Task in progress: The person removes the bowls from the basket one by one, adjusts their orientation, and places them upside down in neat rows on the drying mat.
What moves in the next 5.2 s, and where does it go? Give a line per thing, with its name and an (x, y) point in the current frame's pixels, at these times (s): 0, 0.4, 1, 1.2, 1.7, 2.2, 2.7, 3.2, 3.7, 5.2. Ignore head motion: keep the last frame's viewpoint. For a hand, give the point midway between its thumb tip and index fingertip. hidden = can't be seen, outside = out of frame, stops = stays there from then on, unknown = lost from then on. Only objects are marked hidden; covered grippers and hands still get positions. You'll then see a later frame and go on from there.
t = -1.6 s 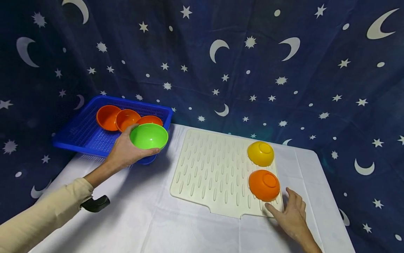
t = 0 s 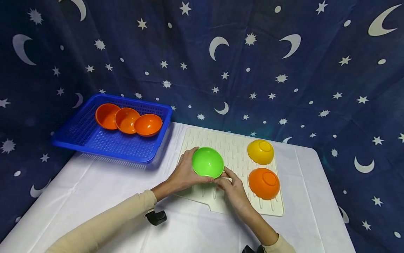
green plastic bowl: (208, 163) (217, 155) (225, 144) (227, 139) (230, 140) (231, 144) stops
left hand: (207, 162) (209, 153) (215, 146) (218, 146) (220, 146) (221, 150) (224, 151) (224, 153) (224, 161) (187, 176)
right hand: (220, 172) (230, 162) (237, 151) (241, 150) (241, 151) (239, 152) (236, 153) (235, 155) (235, 157) (262, 220)

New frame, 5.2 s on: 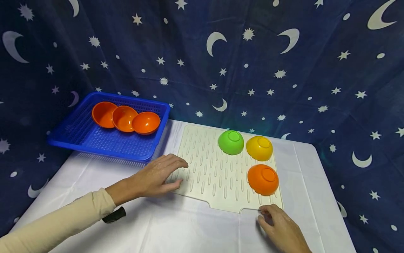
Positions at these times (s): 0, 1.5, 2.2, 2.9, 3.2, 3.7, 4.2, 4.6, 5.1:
orange plastic bowl: (146, 123) (148, 123) (147, 122) (143, 123) (140, 121) (142, 121) (150, 127) (159, 130) (173, 134)
left hand: (186, 174) (146, 124) (146, 121) (141, 120) (137, 117) (139, 118) (148, 123) (157, 126) (172, 132)
right hand: (261, 216) (277, 205) stops

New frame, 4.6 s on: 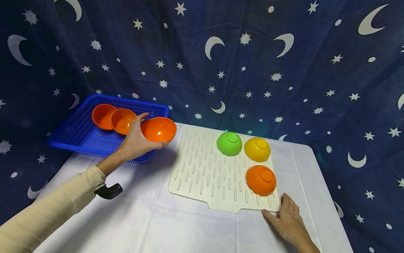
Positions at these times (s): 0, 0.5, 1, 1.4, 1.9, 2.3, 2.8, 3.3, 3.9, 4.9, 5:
orange plastic bowl: (159, 131) (172, 135) (185, 144) (196, 153) (211, 167) (216, 173) (223, 170) (229, 163) (232, 158) (227, 174) (228, 174)
left hand: (157, 127) (171, 133) (185, 142) (195, 153) (210, 167) (215, 174) (218, 164) (220, 163) (222, 168) (217, 186) (218, 185)
right hand: (275, 205) (275, 205) (283, 192) (268, 184) (236, 181) (230, 181) (237, 178) (241, 174) (242, 173) (238, 191) (238, 190)

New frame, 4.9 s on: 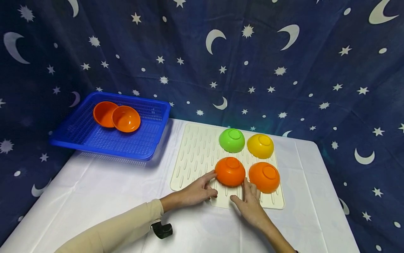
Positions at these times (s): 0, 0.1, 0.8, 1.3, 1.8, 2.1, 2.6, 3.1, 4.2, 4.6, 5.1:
left hand: (219, 184) (220, 183) (224, 186) (227, 190) (226, 190) (215, 178) (183, 138) (159, 116) (125, 119) (123, 120) (127, 122)
right hand: (240, 189) (241, 188) (242, 186) (242, 187) (243, 192) (254, 203) (277, 203) (275, 197) stops

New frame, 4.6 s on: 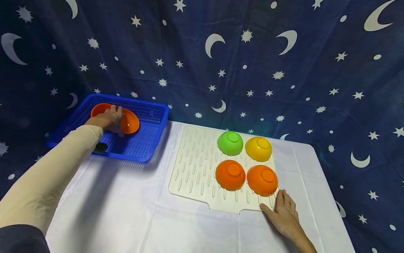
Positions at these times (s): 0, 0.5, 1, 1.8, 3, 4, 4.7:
orange plastic bowl: (128, 122) (130, 122) (132, 118) (138, 122) (163, 133) (191, 151) (193, 139)
left hand: (121, 122) (125, 124) (128, 120) (138, 123) (162, 134) (188, 153) (184, 139)

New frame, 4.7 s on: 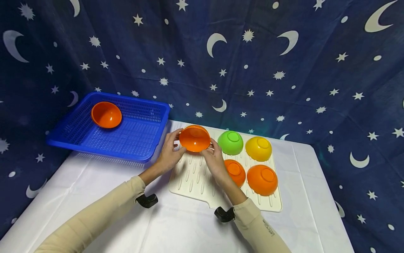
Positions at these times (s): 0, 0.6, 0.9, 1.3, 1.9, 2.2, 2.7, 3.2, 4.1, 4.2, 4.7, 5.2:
left hand: (185, 138) (184, 141) (183, 146) (189, 149) (191, 147) (191, 147) (190, 155) (186, 168) (147, 146) (141, 140) (117, 118) (106, 110)
right hand: (206, 145) (202, 147) (203, 149) (202, 151) (201, 149) (201, 150) (196, 160) (204, 184) (256, 207) (260, 209) (280, 210) (278, 206)

